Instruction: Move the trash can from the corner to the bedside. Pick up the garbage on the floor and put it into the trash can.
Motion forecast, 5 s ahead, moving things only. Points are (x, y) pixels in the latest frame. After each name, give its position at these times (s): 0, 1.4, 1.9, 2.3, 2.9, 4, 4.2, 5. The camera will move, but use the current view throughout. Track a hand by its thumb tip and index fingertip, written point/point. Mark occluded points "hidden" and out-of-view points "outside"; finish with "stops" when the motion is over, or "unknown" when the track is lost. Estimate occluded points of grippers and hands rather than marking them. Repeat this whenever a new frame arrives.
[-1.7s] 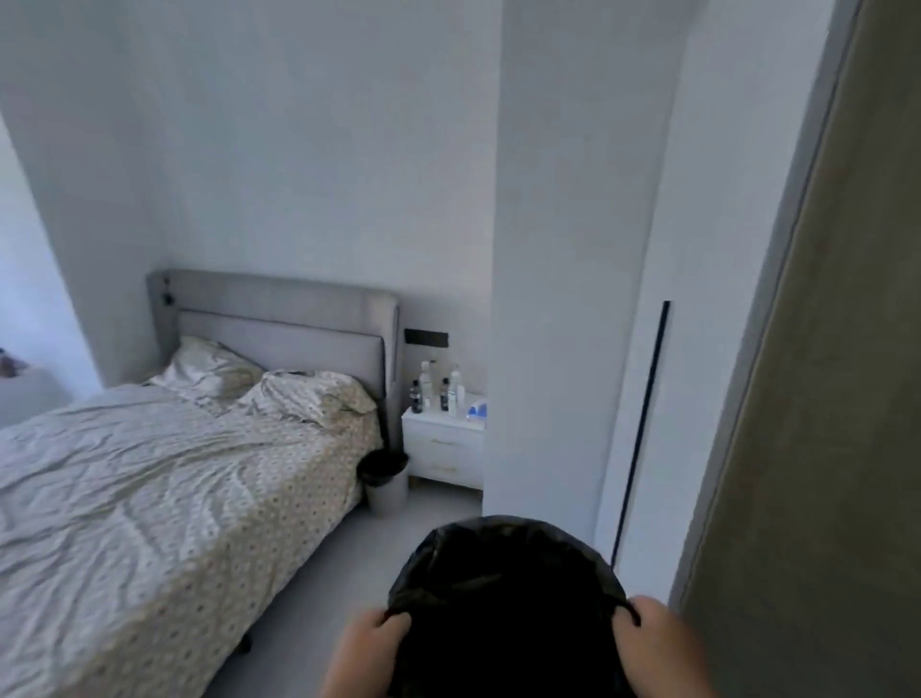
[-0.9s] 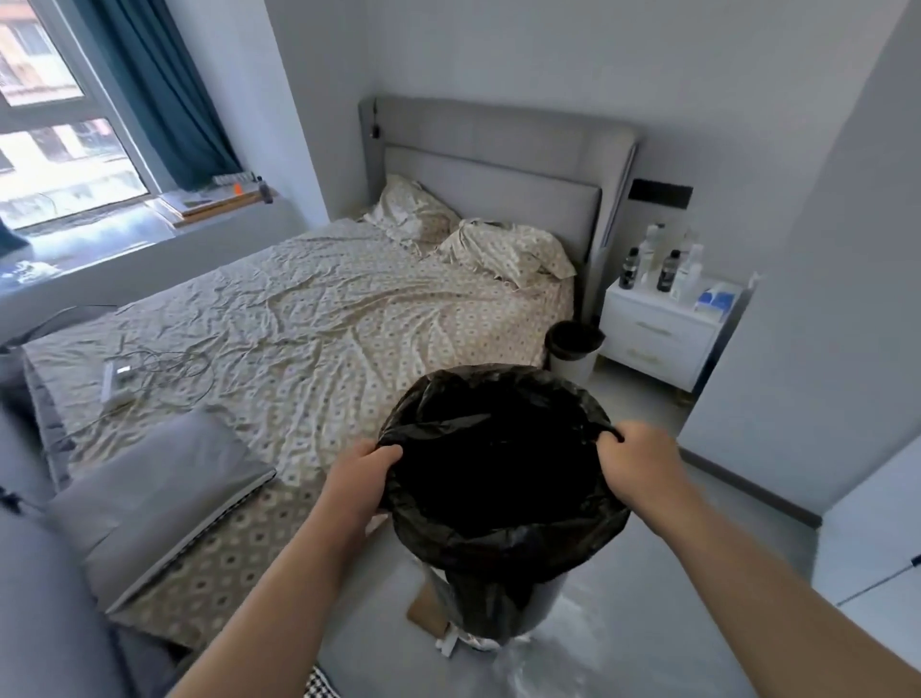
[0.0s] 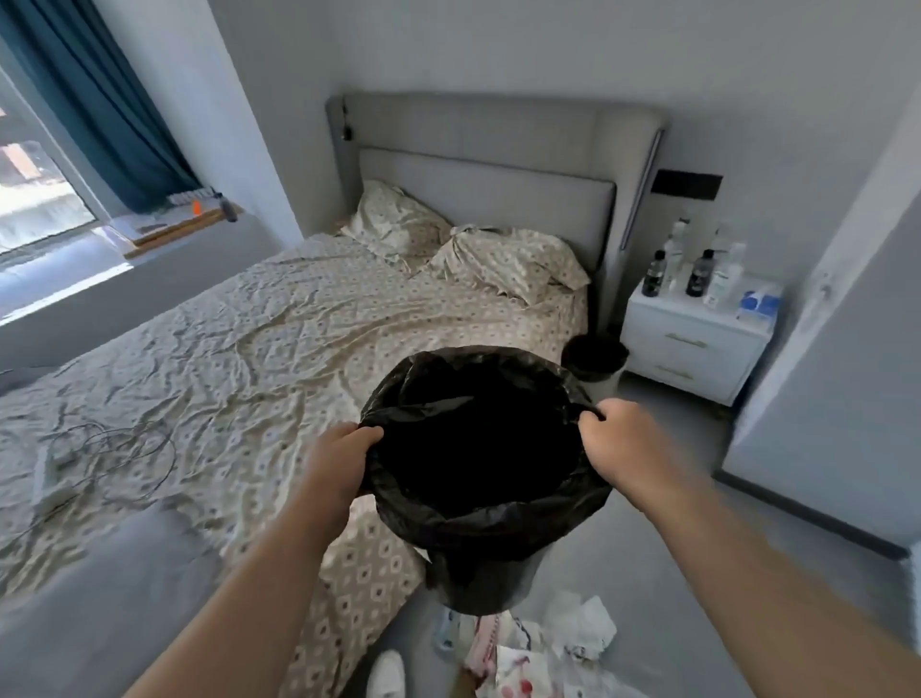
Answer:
trash can with black liner: (482, 463) (569, 562) outside outside outside outside stops
left hand: (380, 434)/(387, 440) (534, 523)/(525, 530) (651, 639)/(640, 644) outside (661, 693)/(648, 694) (570, 595)/(571, 596) (523, 585)/(522, 592) (540, 658)/(540, 647)
right hand: (592, 415)/(606, 433) (625, 593)/(621, 609) outside outside outside (632, 664)/(658, 652) (569, 631)/(581, 616) (551, 677)/(576, 660)

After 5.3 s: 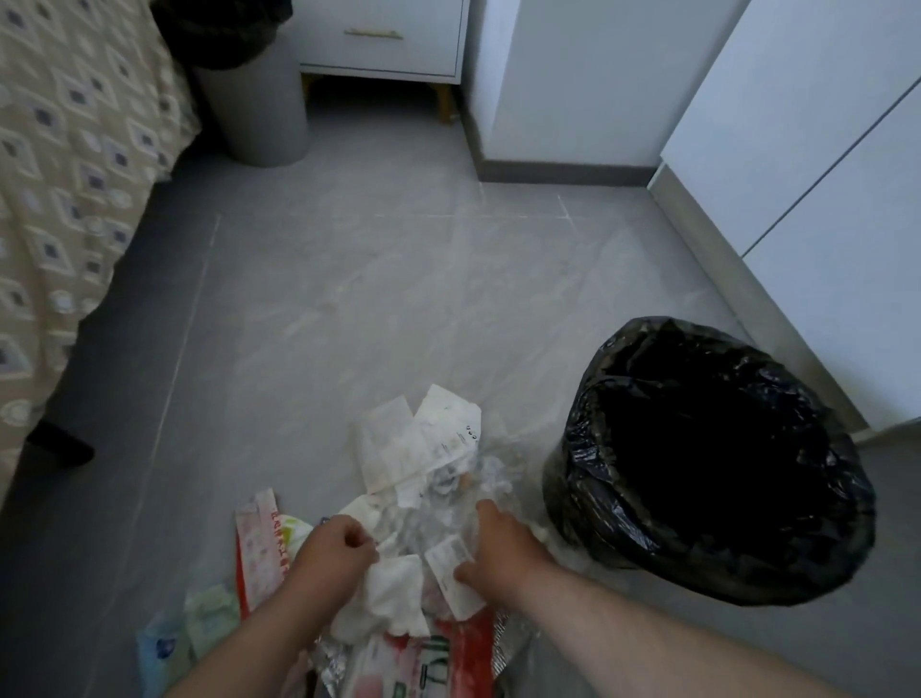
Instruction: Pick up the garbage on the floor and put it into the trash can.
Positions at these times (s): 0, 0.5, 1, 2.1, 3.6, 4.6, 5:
labeled clear bag with white tissue: (432, 568) (419, 560) (402, 532) (599, 399) hidden hidden hidden
small clear plastic wrapper: (492, 486) (476, 487) (449, 437) outside hidden hidden hidden
red and white tulip-print package: (424, 662) (424, 662) (424, 662) hidden hidden (404, 651) (355, 635)
large clear plastic bag: (575, 631) (575, 631) (575, 631) (575, 631) (575, 631) (575, 631) (567, 684)
left hand: (371, 552)/(370, 557) (333, 556)/(350, 545) (330, 522)/(327, 515) (614, 354)/(606, 350) (647, 511)/(599, 392) (380, 677)/(328, 633) (322, 654)/(293, 622)
right hand: (455, 566)/(473, 517) (489, 526)/(492, 544) (462, 447)/(449, 448) outside (602, 494)/(609, 458) (461, 609)/(471, 617) outside/(503, 623)

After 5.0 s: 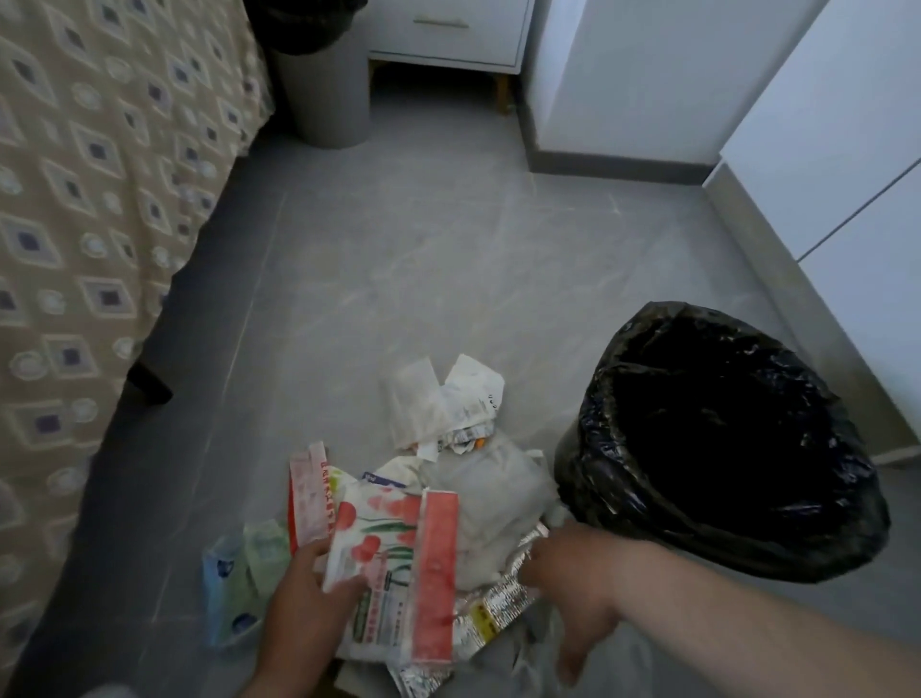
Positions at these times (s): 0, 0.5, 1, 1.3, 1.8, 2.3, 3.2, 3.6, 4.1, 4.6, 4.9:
red and white tulip-print package: (396, 573) (362, 512) (372, 342) (613, 348) (747, 424) (737, 439) hidden hidden hidden hidden hidden
large clear plastic bag: (583, 655) (558, 644) (592, 409) (856, 207) outside (724, 428) (675, 462) stops
silver foil pouch: (468, 619) (468, 619) (468, 619) (468, 619) (468, 619) (468, 619) (468, 619) (468, 619) (426, 566) (400, 549) (362, 537)
white and red wrapper with frosted pouch: (489, 504) (489, 504) (489, 504) (489, 504) (489, 504) (489, 504) (489, 504) (489, 504) (477, 509) (481, 477) (471, 474)
left hand: (368, 583)/(344, 552) (331, 520)/(311, 509) (346, 385)/(330, 383) (562, 355)/(542, 353) (725, 395)/(692, 412) (722, 488)/(643, 372) (646, 460)/(615, 392) (375, 527)/(368, 543) (401, 548)/(379, 544) (342, 519)/(340, 503) (290, 501)/(295, 490)
right hand: (566, 669)/(531, 580) (549, 546)/(540, 552) (682, 352)/(691, 357) outside outside (834, 416)/(832, 396) (701, 412)/(671, 375) (488, 449)/(471, 420) (476, 556)/(480, 488) (504, 506)/(486, 498) (479, 484)/(473, 485)

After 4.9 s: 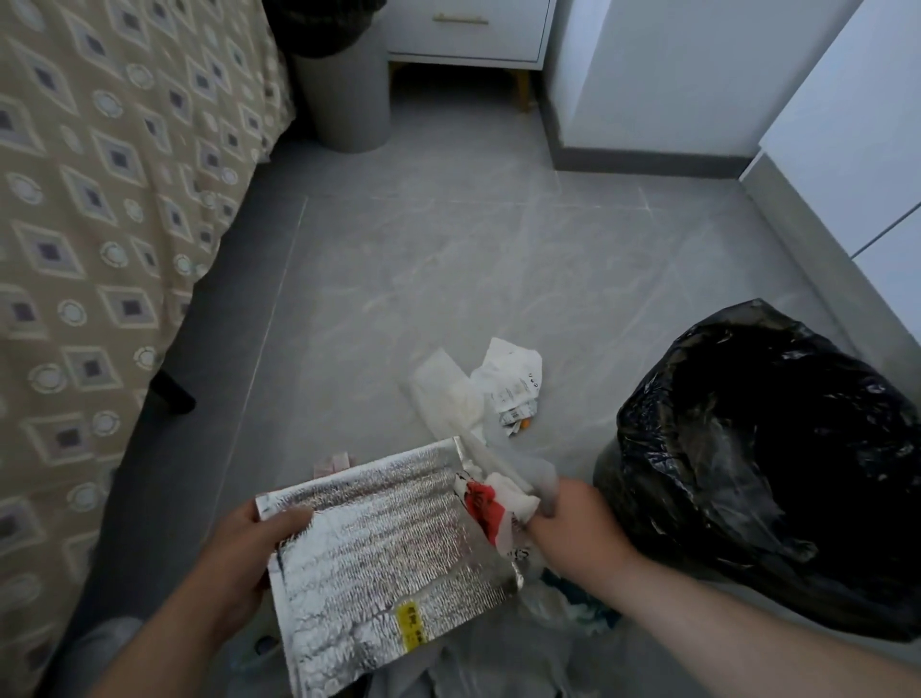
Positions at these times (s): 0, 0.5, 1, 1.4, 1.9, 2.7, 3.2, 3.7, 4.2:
silver foil pouch: (386, 564) (343, 454) (524, 378) (753, 469) (716, 436) (716, 436) (716, 436) hidden hidden
white and red wrapper with frosted pouch: (501, 492) (576, 414) outside outside outside (731, 458) (732, 485) (751, 476) (751, 476)
left hand: (310, 519)/(314, 507) (242, 420)/(252, 399) (428, 341)/(433, 321) (711, 360)/(715, 358) (878, 414)/(733, 291) (805, 479)/(729, 371) (784, 457)/(709, 375) (484, 450)/(467, 417) (411, 507)/(388, 481)
right hand: (509, 504)/(503, 504) (589, 443)/(578, 444) outside outside outside (677, 499)/(674, 445) (719, 447)/(698, 420) (633, 401)/(619, 377) (545, 538)/(548, 520)

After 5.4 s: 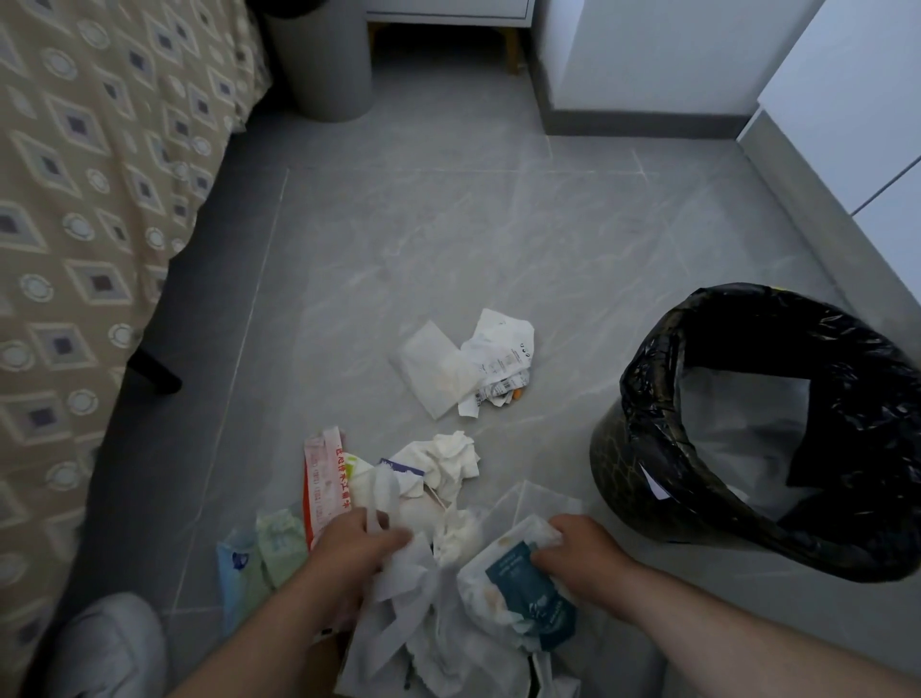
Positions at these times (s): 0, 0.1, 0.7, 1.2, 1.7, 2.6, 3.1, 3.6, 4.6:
white bag with handles: (424, 612) (439, 618) (367, 572) (687, 469) (887, 447) (747, 407) (727, 422) (736, 400) (736, 400)
teal and white tissue wrapper: (518, 587) (518, 592) (513, 523) (917, 309) outside hidden hidden hidden (763, 475)
frosted plastic bag: hidden hidden hidden hidden hidden hidden hidden (456, 562) (475, 547)
left hand: (409, 534)/(402, 526) (415, 585)/(410, 561) (326, 476)/(327, 454) (538, 357)/(512, 332) (782, 351)/(766, 350) (797, 492)/(699, 319) (775, 501)/(706, 332) (373, 458)/(340, 437) (458, 553)/(424, 513)
right hand: (539, 560)/(536, 555) (539, 567)/(536, 562) (524, 491)/(517, 479) outside outside (690, 452)/(689, 386) (699, 486)/(682, 451) (589, 373)/(577, 393) (526, 547)/(555, 481)

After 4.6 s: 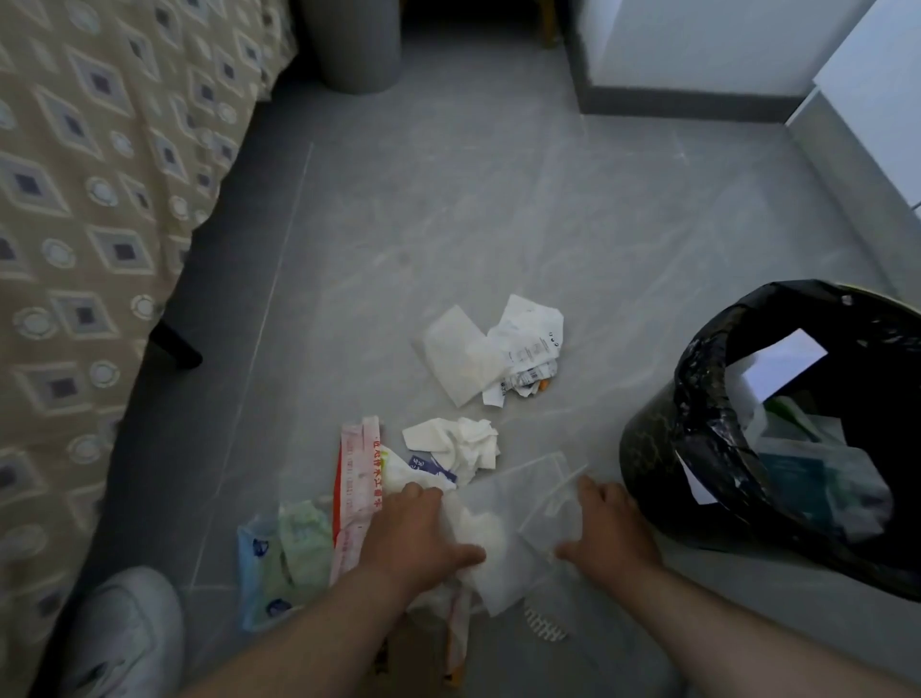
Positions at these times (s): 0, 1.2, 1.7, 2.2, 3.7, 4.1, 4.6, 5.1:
frosted plastic bag: (497, 540) (414, 371) (819, 338) (831, 453) hidden (803, 453) stops
small frosted plastic pouch: (558, 515) (583, 434) outside outside hidden hidden hidden hidden
clear bag with round sticker: (554, 612) (554, 612) (554, 612) (554, 612) (554, 612) (554, 612) (554, 612) (517, 586)
left hand: (482, 546)/(446, 503) (363, 339)/(359, 328) (814, 263)/(860, 253) (869, 441)/(885, 436) (506, 437)/(460, 364) (357, 548)/(335, 547) (381, 544)/(357, 533) (371, 501)/(373, 496)
right hand: (550, 543)/(582, 477) (573, 449)/(566, 423) outside outside (648, 422)/(639, 436) (552, 582)/(554, 553) (533, 609)/(559, 591) (551, 571)/(546, 574)

